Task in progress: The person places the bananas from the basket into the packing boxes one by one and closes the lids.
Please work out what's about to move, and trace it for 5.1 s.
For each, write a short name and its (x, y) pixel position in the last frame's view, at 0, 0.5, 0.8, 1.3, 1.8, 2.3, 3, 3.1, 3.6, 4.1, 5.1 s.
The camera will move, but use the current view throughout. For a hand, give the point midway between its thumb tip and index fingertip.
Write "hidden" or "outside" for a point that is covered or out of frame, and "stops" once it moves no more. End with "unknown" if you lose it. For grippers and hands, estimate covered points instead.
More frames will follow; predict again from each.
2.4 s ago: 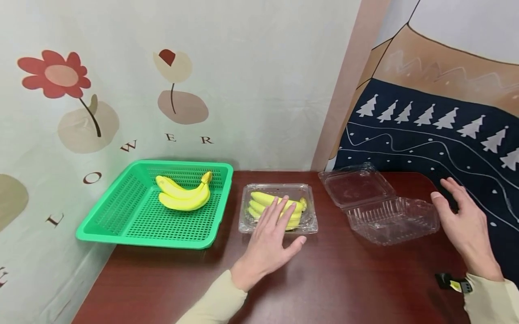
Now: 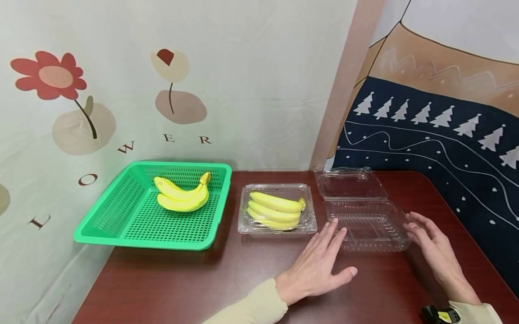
left hand: (343, 249) (342, 248) (332, 244) (299, 233) (270, 226) (238, 223) (201, 212) (198, 211) (187, 201) (182, 195) (186, 204)
right hand: (404, 218) (414, 213) (418, 209) (400, 203) (370, 204) (334, 209) (291, 221) (284, 223) (238, 238) (211, 259) (199, 271)

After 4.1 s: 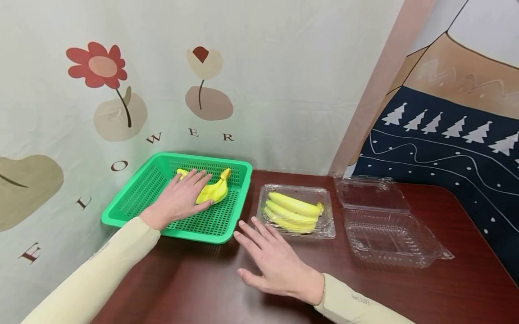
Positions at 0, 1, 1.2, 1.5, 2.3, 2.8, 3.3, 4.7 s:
yellow banana bunch: (204, 189) (203, 189) (203, 191) (203, 193) (201, 190) (199, 185) (201, 183) (275, 190)
left hand: (204, 188) (206, 198) (204, 199) (203, 200) (205, 197) (203, 194) (207, 190) (283, 200)
right hand: (229, 253) (217, 264) (217, 265) unknown

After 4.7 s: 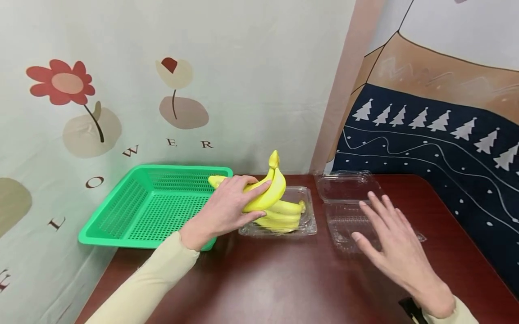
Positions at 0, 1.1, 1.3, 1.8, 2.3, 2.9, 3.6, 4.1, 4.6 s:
yellow banana bunch: (251, 191) (337, 211) (348, 215) (367, 219) (376, 223) (370, 228) (366, 231) (365, 232) (369, 240)
left hand: (261, 201) (345, 224) (356, 229) (376, 233) (386, 236) (384, 238) (381, 241) (381, 244) (373, 230)
right hand: (351, 220) (399, 216) (397, 220) (395, 222) (393, 221) (395, 226) (394, 227) (393, 221) (391, 208)

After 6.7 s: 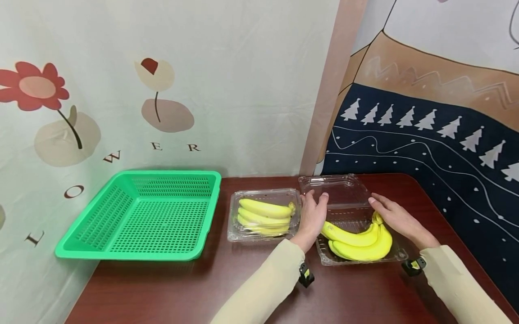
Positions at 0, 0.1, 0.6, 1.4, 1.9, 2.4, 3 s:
clear plastic clamshell box: (350, 224) (350, 224) (353, 218) (354, 215) (357, 214) (358, 216) (361, 219)
right hand: (365, 198) (366, 198) (371, 194) (377, 191) (378, 192) (382, 192) (390, 190)

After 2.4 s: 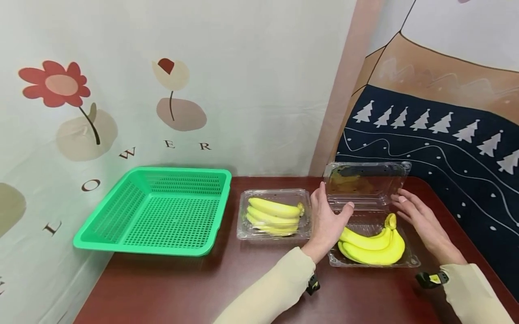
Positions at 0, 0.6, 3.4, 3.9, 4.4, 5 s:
clear plastic clamshell box: (369, 219) (371, 222) (369, 237) stops
left hand: (330, 192) (332, 193) (332, 233) (330, 240) (327, 245) (326, 246)

